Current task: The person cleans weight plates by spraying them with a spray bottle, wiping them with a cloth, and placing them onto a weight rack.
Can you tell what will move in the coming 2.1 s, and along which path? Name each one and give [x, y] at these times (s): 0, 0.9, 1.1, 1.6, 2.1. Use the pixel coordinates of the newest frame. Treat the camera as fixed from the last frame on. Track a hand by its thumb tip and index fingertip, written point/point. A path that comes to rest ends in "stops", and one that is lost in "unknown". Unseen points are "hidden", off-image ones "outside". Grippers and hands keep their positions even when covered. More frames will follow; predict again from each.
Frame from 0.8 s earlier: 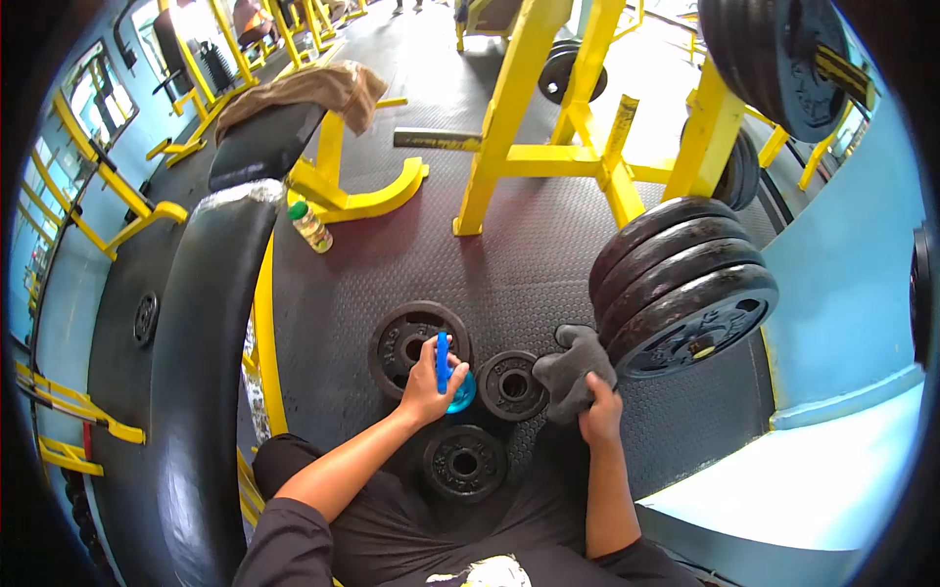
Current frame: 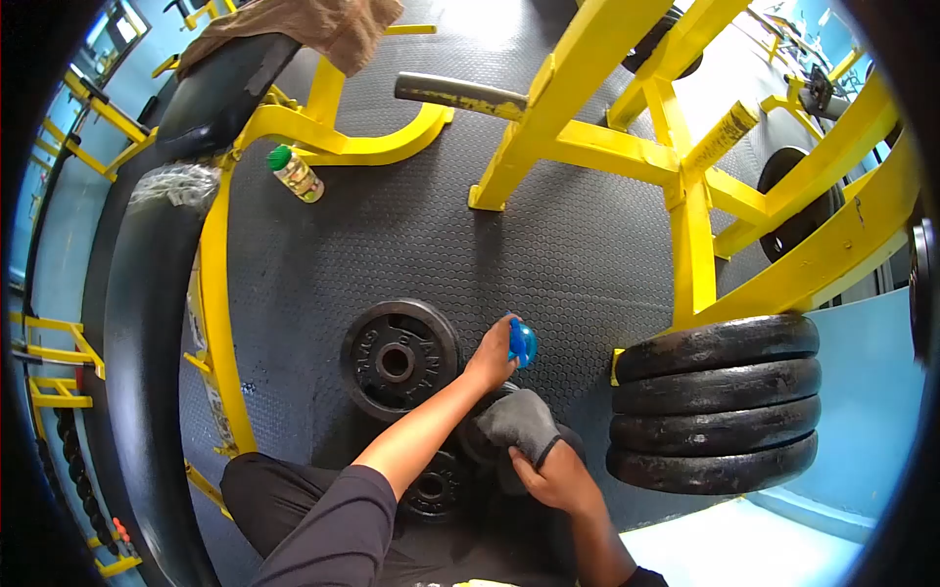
gray and blue cloth: [519, 426] [462, 456] [452, 396] [413, 338] [394, 392]
left hand: [520, 357]/[515, 313] [352, 506]/[348, 471] [267, 419]/[262, 382] [278, 393]/[276, 358] [292, 361]/[293, 352]
right hand: [521, 456]/[514, 437] [495, 446]/[502, 445] [423, 406]/[437, 376] [363, 342]/[379, 301] [405, 426]/[389, 395]

